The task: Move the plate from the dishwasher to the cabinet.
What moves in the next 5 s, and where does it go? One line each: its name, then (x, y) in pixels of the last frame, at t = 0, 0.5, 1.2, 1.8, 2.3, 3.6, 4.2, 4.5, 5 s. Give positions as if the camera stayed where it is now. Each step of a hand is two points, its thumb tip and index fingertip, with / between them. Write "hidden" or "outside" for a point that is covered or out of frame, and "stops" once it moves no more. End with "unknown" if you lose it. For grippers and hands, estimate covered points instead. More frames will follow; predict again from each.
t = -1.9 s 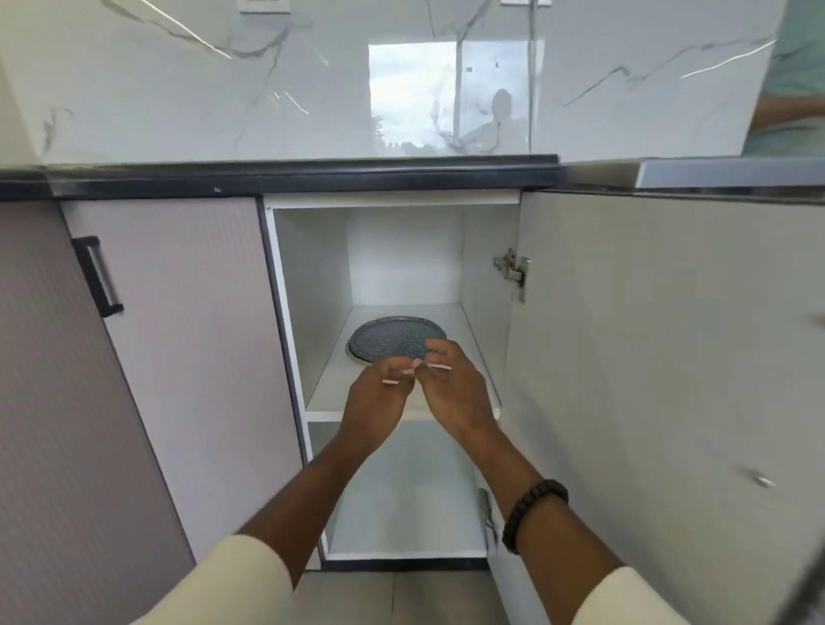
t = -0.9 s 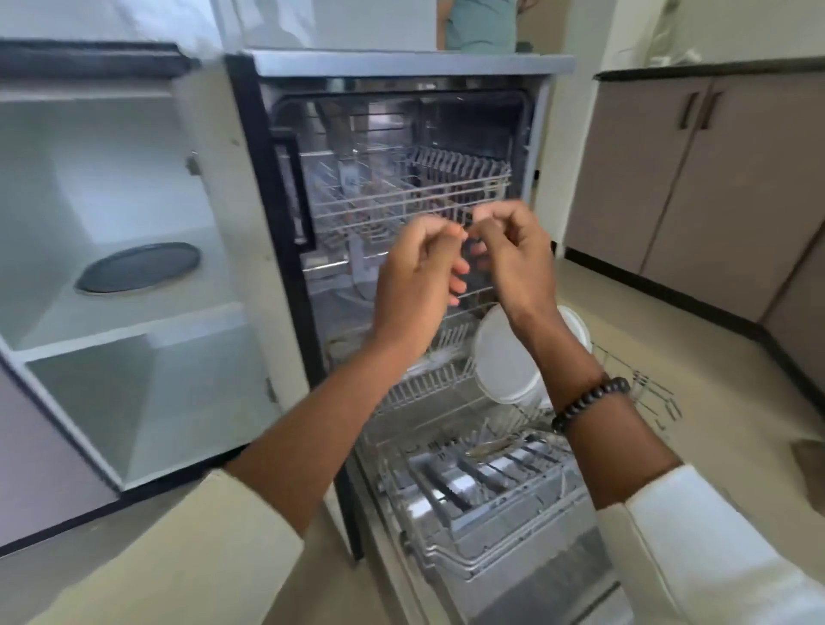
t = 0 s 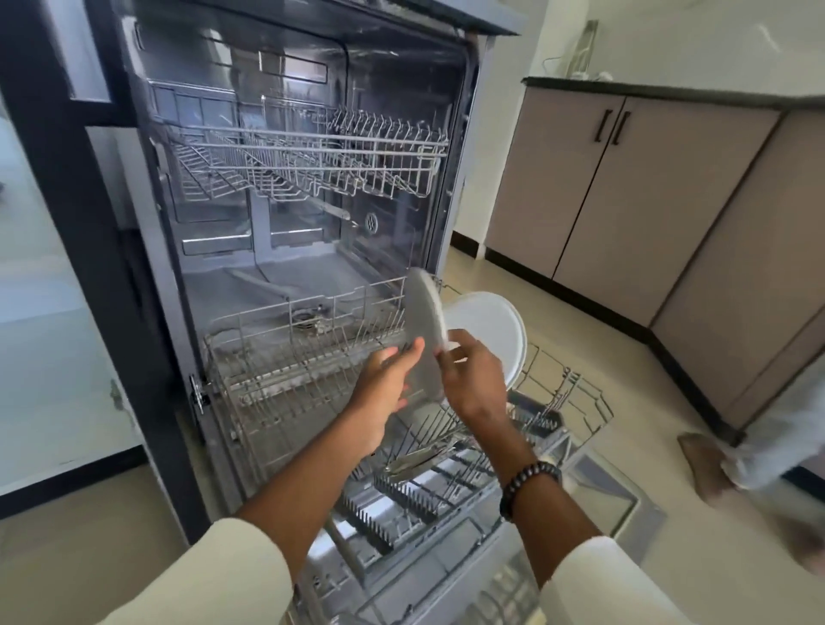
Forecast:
white plate: (424, 335) (401, 348) (406, 365) (369, 351) (392, 338) outside hidden outside outside
white plate: (483, 338) (483, 336) (445, 307) (385, 337) (397, 326) outside hidden outside outside
left hand: (420, 339)/(410, 343) (383, 357)/(379, 351) (367, 339)/(375, 360) (357, 343)/(349, 347) (353, 341)/(359, 339) unknown
right hand: (438, 345)/(439, 337) (470, 386)/(489, 357) (486, 349)/(480, 330) (437, 382)/(411, 367) (475, 329)/(458, 330) outside unknown

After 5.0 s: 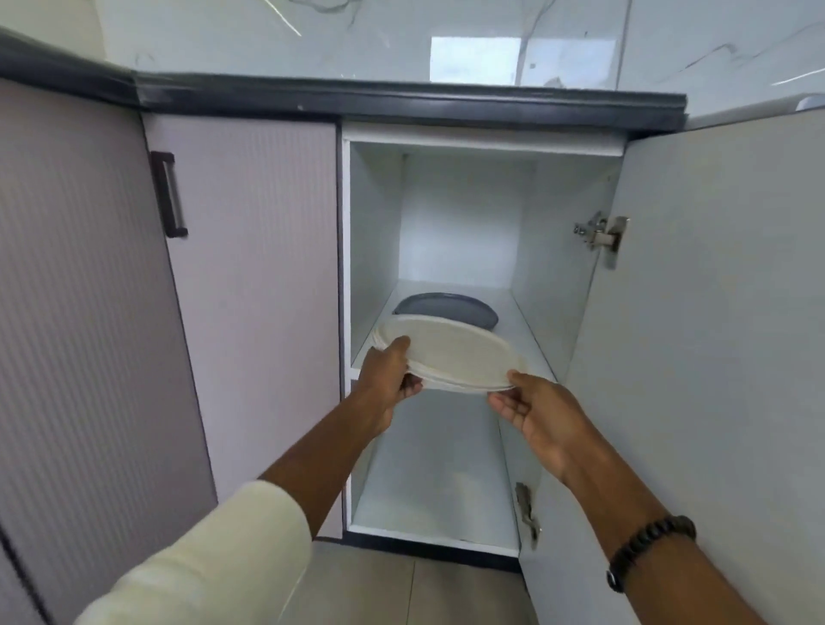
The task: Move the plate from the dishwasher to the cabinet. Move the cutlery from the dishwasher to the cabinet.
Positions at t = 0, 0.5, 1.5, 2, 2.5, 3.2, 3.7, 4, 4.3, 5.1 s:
white plate: (445, 360) (455, 315) (443, 310) stops
white plate: (450, 350) (455, 309) (443, 306) stops
left hand: (407, 342)/(411, 347) (424, 303)/(414, 327) (430, 351)/(426, 345) (531, 380)/(539, 380) outside outside outside outside outside outside
right hand: (507, 379)/(500, 380) (491, 313)/(498, 326) (463, 366)/(473, 353) (566, 388)/(551, 379) outside outside outside outside outside outside

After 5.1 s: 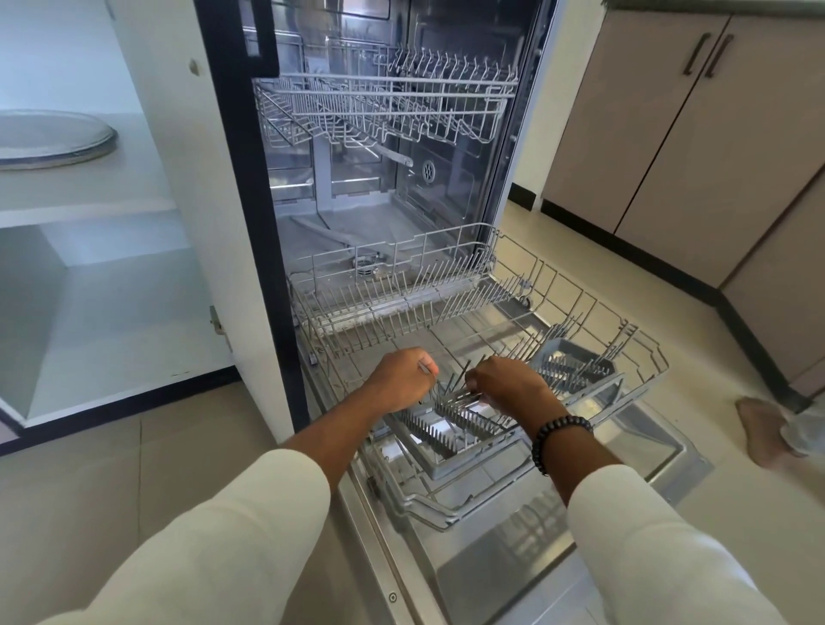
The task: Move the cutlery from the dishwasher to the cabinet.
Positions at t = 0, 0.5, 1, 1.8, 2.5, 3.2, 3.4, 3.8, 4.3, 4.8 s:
bunch of steel cutlery: (467, 394) (453, 370) (434, 314) (401, 336) (423, 334) (405, 323) (409, 328) (409, 249) outside outside
left hand: (431, 375)/(438, 372) (425, 367)/(432, 364) (447, 322)/(466, 331) (412, 335)/(424, 328) (423, 326)/(434, 324) (403, 317)/(413, 312) (415, 307)/(433, 319) (430, 243)/(442, 235) outside outside
right hand: (484, 387)/(480, 384) (484, 372)/(465, 359) (433, 301)/(426, 306) (477, 388)/(464, 382) (438, 321)/(444, 316) (451, 288)/(442, 290) (418, 301)/(426, 300) (417, 221)/(418, 233) outside outside

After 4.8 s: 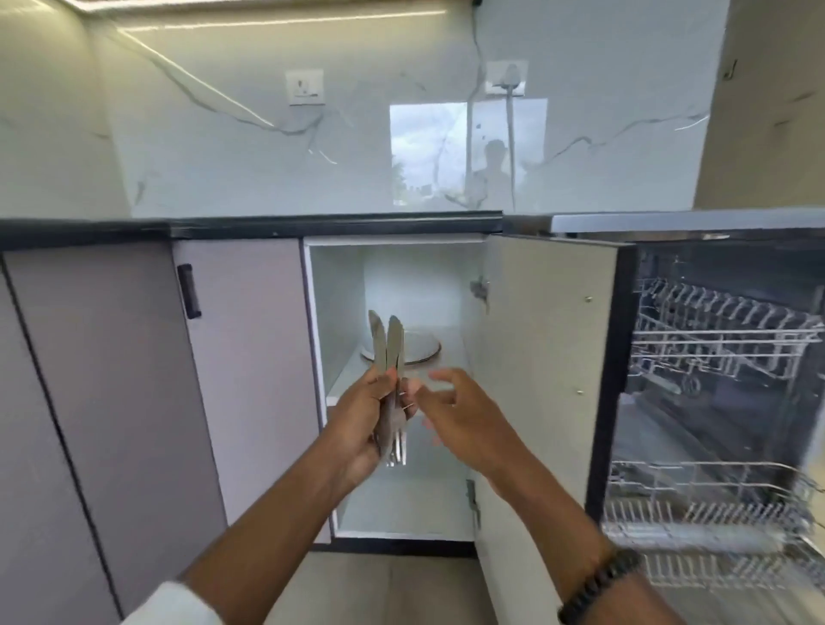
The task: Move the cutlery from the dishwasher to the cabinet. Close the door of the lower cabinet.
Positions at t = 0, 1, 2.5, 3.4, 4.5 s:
bunch of steel cutlery: (389, 387) (449, 358) (429, 343) hidden hidden
cabinet door with black handle: (548, 406) (548, 406) (548, 406) (561, 436) (387, 364)
left hand: (396, 371)/(416, 369) (431, 370)/(429, 366) (408, 343)/(401, 320) (629, 201)/(624, 251) (318, 293)/(318, 245)
right hand: (409, 379)/(421, 370) (449, 371)/(455, 375) (423, 339)/(443, 308) (634, 252)/(617, 261) (350, 335)/(339, 279)

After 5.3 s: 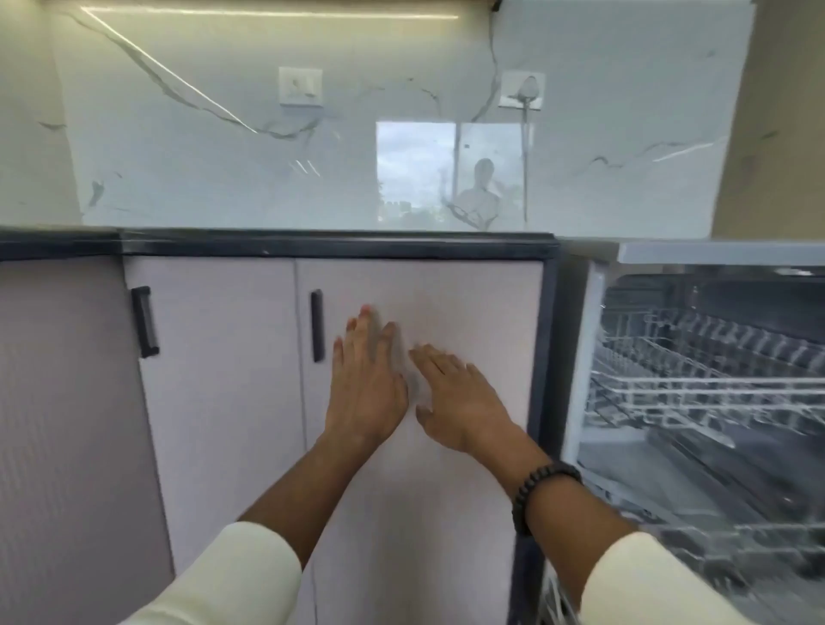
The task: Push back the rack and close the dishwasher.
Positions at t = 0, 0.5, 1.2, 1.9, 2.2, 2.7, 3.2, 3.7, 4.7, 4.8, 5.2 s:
large wire dishwasher rack: (722, 573) (722, 573) outside outside outside outside (748, 597) (677, 511) stops
left hand: (401, 367)/(389, 318) outside outside outside outside outside outside (626, 591)/(654, 539) (748, 621)/(708, 549) (790, 614)/(733, 544) outside
right hand: (418, 402)/(415, 342) outside outside outside outside outside outside (719, 554)/(741, 506) (736, 624)/(737, 550) (791, 614)/(789, 537) outside

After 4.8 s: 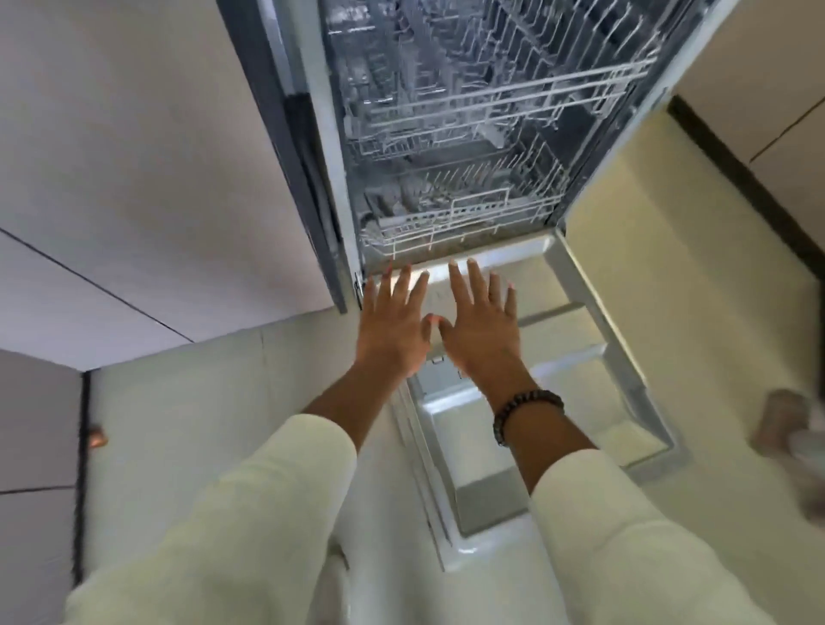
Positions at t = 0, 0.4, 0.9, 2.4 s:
steel dishwasher door: (516, 387) (516, 387) (516, 387) (631, 227)
left hand: (436, 312)/(424, 269) (599, 351)/(591, 349) (580, 493)/(590, 501) (674, 159)/(635, 216)
right hand: (438, 311)/(459, 259) (605, 343)/(604, 322) (623, 461)/(610, 476) outside/(768, 193)

